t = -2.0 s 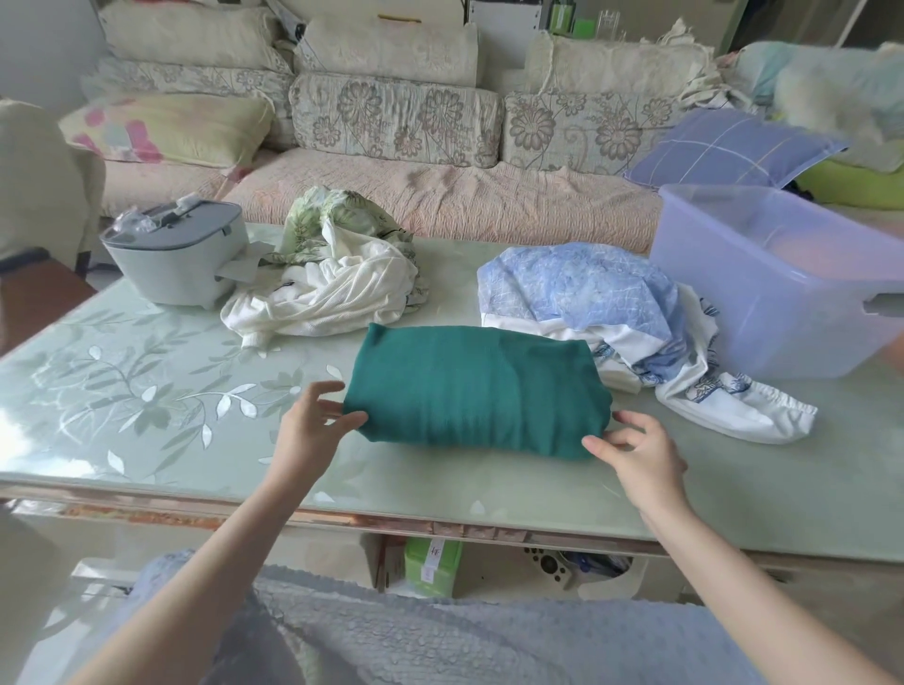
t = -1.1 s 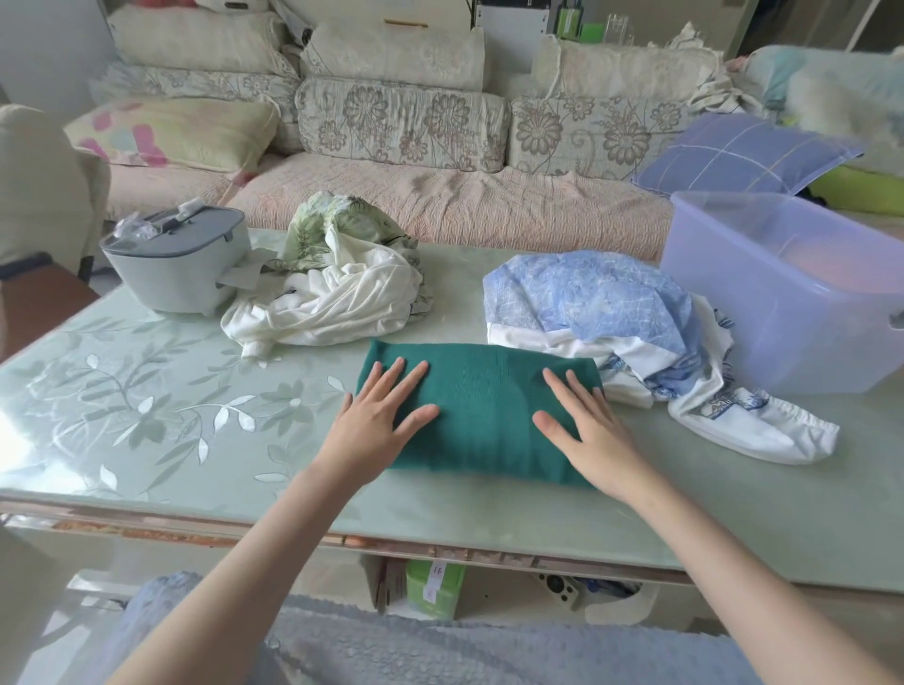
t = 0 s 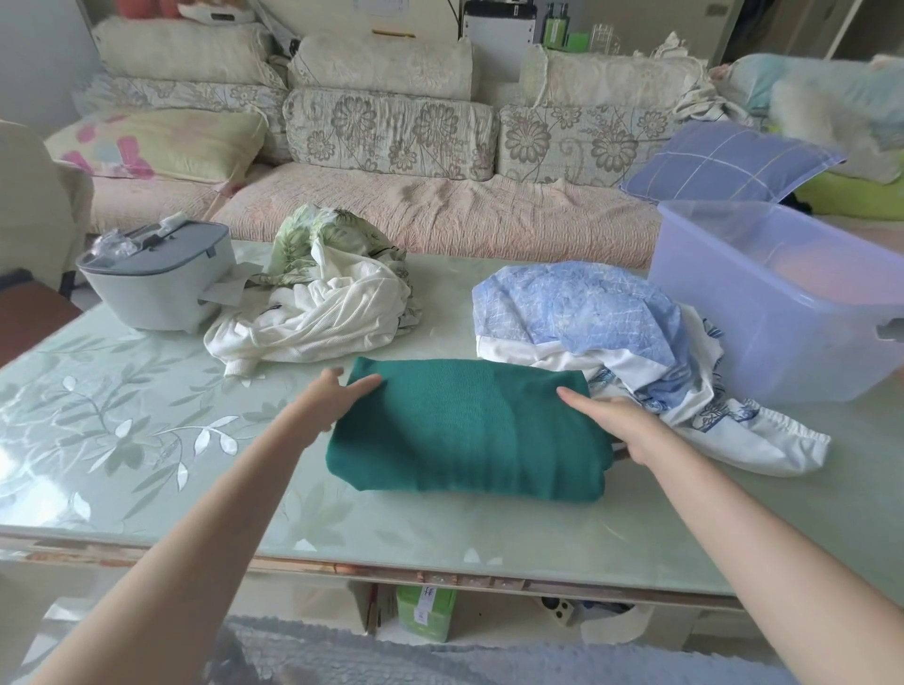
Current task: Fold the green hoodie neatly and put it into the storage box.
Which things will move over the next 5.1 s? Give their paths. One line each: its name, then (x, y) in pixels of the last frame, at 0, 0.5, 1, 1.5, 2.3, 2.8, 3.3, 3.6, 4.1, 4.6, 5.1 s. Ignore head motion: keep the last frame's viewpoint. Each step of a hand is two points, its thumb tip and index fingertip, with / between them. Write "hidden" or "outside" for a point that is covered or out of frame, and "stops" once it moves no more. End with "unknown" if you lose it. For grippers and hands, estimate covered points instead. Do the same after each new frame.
green hoodie: (470, 429) (470, 429) (472, 437) (475, 446) (482, 454) (482, 408) (477, 400) (477, 403) (476, 407) (477, 410) (484, 411)
left hand: (382, 375)/(348, 375) (414, 368)/(398, 330) (440, 391)/(427, 371) (424, 419)/(413, 412) (424, 437)/(425, 392) (420, 415)/(432, 342) (415, 466)/(433, 398) (411, 462)/(421, 396) (421, 451)/(416, 389) (424, 439)/(414, 391) (427, 429)/(422, 383)
right hand: (550, 390)/(564, 410) (530, 377)/(542, 354) (511, 402)/(504, 393) (532, 419)/(522, 412) (552, 431)/(531, 416) (548, 406)/(533, 384) (530, 459)/(523, 402) (530, 453)/(557, 325) (521, 435)/(529, 399) (525, 431)/(526, 390) (540, 426)/(535, 405)

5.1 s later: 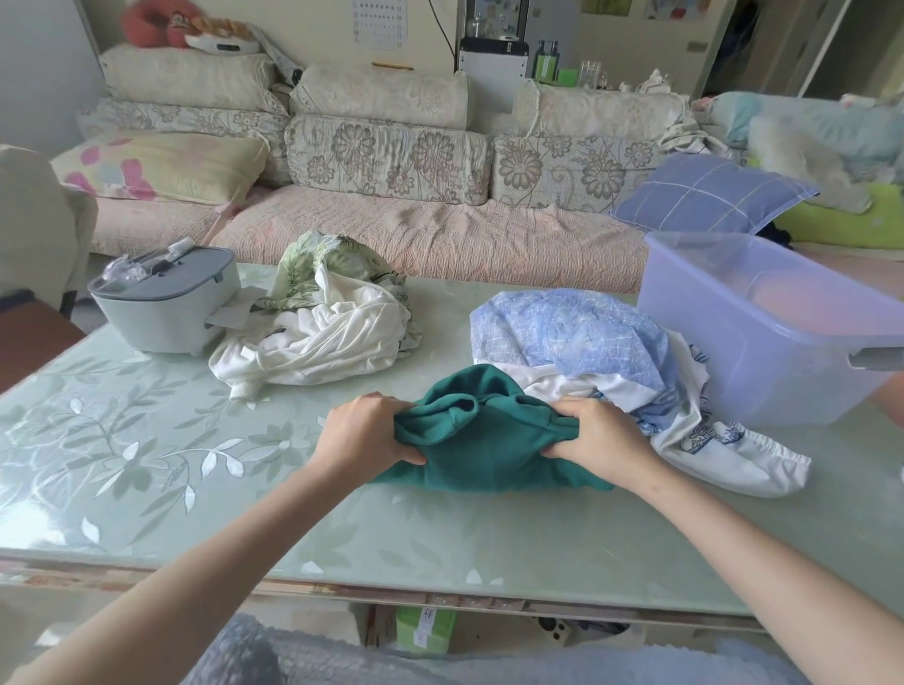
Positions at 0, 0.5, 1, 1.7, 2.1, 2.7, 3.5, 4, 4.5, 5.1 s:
green hoodie: (484, 435) (494, 397) (518, 280) (669, 100) (784, 131) (777, 202) (755, 235) (749, 250) (727, 277) (719, 294)
left hand: (431, 453)/(425, 408) (438, 409)/(424, 385) (476, 281)/(465, 265) (623, 95)/(614, 84) (742, 123)/(717, 124) (752, 198)/(738, 194) (751, 234)/(732, 226) (747, 252)/(724, 243) (702, 281)/(696, 271) (674, 301)/(672, 286)
right hand: (538, 449)/(533, 429) (543, 402)/(545, 387) (556, 292)/(548, 258) (715, 116)/(713, 86) (823, 138)/(810, 124) (809, 213)/(802, 197) (788, 232)/(772, 225) (784, 244)/(764, 238) (762, 274)/(739, 268) (783, 286)/(747, 280)

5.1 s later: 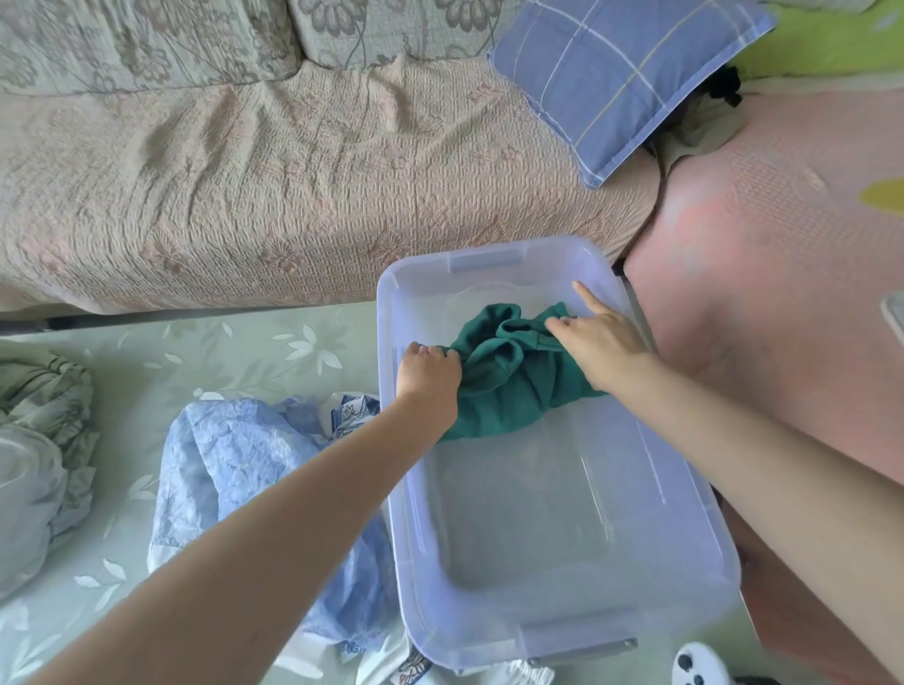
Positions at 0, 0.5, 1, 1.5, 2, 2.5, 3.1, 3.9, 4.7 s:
green hoodie: (508, 371) (503, 369) (502, 369) (502, 369) (501, 360) (506, 351) (503, 345) (498, 365) (498, 365)
left hand: (436, 399)/(445, 357) (431, 404)/(431, 364) (436, 402)/(436, 343) (479, 405)/(465, 331) (472, 373)/(454, 334) (451, 409)/(491, 341) (456, 376)/(465, 340) (461, 430)/(454, 330) (480, 358)/(422, 328)
right hand: (603, 353)/(563, 327) (585, 358)/(548, 317) (561, 353)/(544, 310) (524, 408)/(512, 327) (513, 366)/(515, 334) (558, 398)/(551, 345) (553, 355)/(541, 318) (526, 438)/(545, 324) (533, 340)/(556, 318)

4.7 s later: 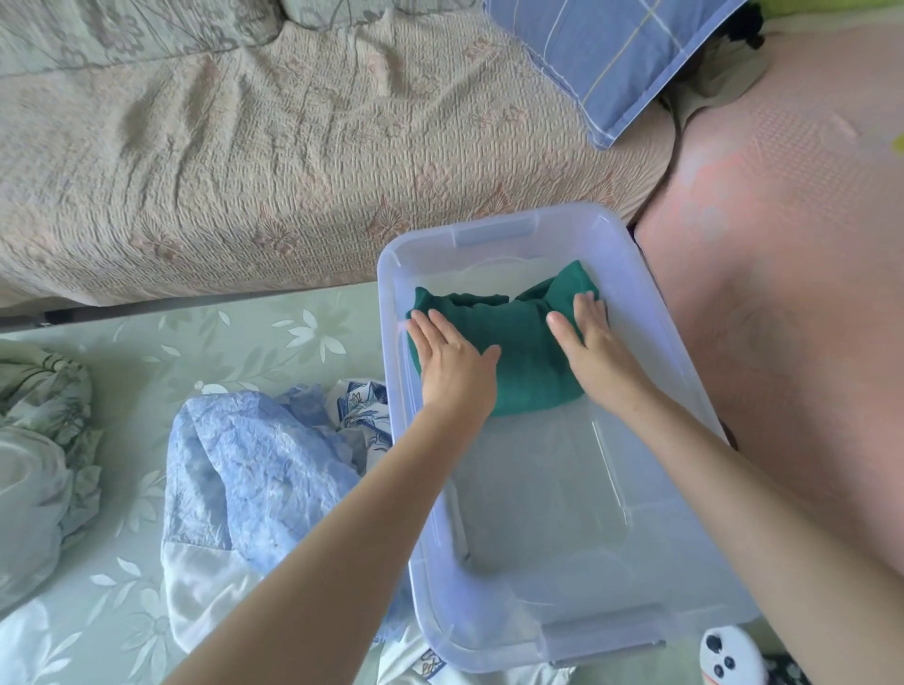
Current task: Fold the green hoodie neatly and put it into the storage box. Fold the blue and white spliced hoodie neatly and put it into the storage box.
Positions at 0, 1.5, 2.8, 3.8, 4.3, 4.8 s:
green hoodie: (511, 346) (536, 358) stops
blue and white spliced hoodie: (275, 506) (275, 506) (304, 519) outside outside outside
left hand: (492, 340)/(428, 310) (339, 372)/(367, 331) (203, 548)/(206, 532) outside outside outside
right hand: (549, 318)/(571, 292) (456, 386)/(467, 332) (251, 477)/(253, 471) outside outside outside/(132, 657)

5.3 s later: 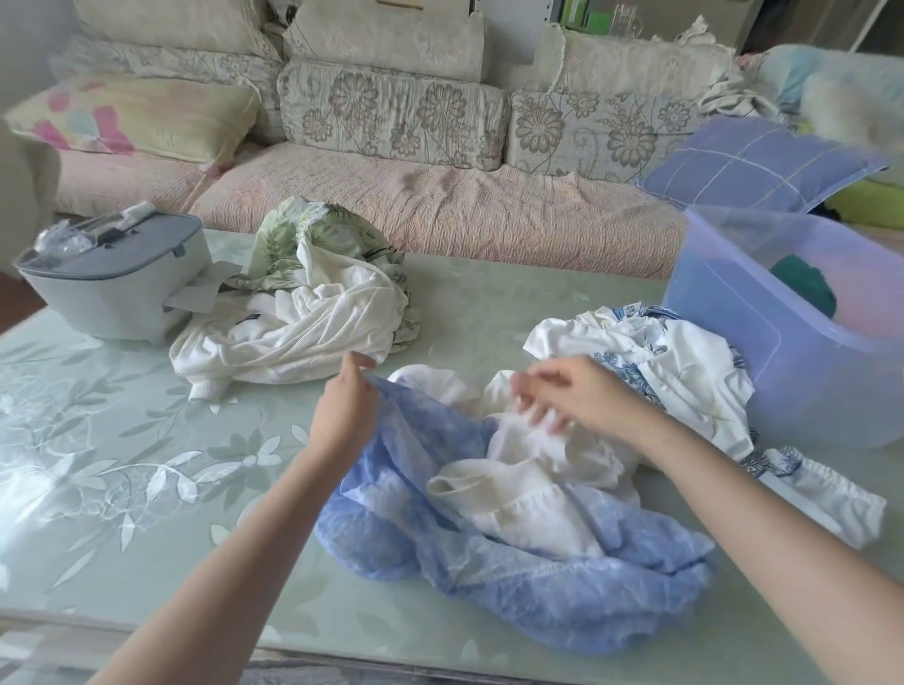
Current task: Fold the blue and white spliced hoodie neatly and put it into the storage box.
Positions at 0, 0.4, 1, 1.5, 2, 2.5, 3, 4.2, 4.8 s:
blue and white spliced hoodie: (508, 508) (495, 484) (507, 419) (480, 436) (469, 461) (462, 456) (486, 444) (511, 466) (494, 474)
left hand: (357, 385)/(372, 365) (357, 366)/(390, 346) (400, 443)/(415, 431) (384, 373)/(408, 353) (354, 485)/(369, 497) (467, 425)/(460, 365) (425, 487)/(409, 481) (465, 400)/(477, 359) (437, 495)/(416, 468)
right hand: (502, 389)/(510, 398) (481, 371)/(497, 385) (534, 453)/(546, 411) (446, 566)/(437, 539) (537, 433)/(554, 441) (500, 478)/(556, 433) (608, 347)/(585, 315) (525, 481)/(504, 430) (545, 436)/(526, 396)

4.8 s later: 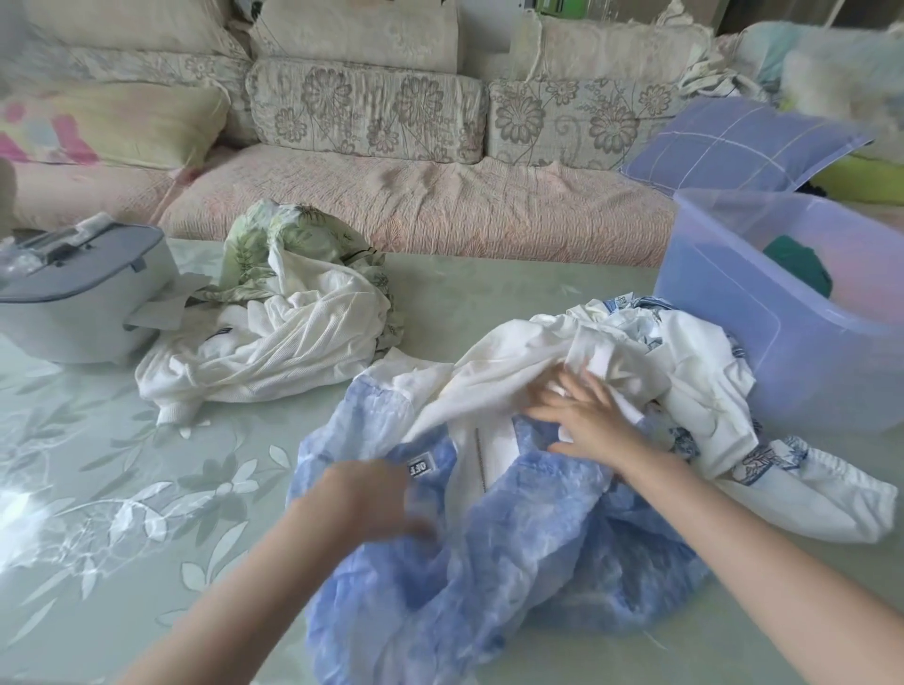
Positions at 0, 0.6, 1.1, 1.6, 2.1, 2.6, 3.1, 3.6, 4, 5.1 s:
blue and white spliced hoodie: (487, 487) (483, 484) (468, 483) (486, 488) (483, 479) (473, 474) (473, 476) (477, 481) (477, 490) (472, 482)
left hand: (427, 513)/(404, 484) (316, 348)/(315, 339) (337, 392)/(360, 335) (431, 508)/(434, 436) (426, 507)/(427, 435) (414, 489)/(412, 422) (437, 506)/(411, 426) (445, 557)/(446, 449) (431, 487)/(438, 450) (545, 598)/(510, 501)
right hand: (540, 440)/(517, 399) (536, 407)/(539, 400) (582, 424)/(549, 409) (548, 373)/(559, 342) (533, 309)/(526, 312) (512, 407)/(507, 343) (640, 435)/(603, 428) (544, 565)/(543, 514) (514, 565)/(513, 581) (425, 444)/(387, 397)

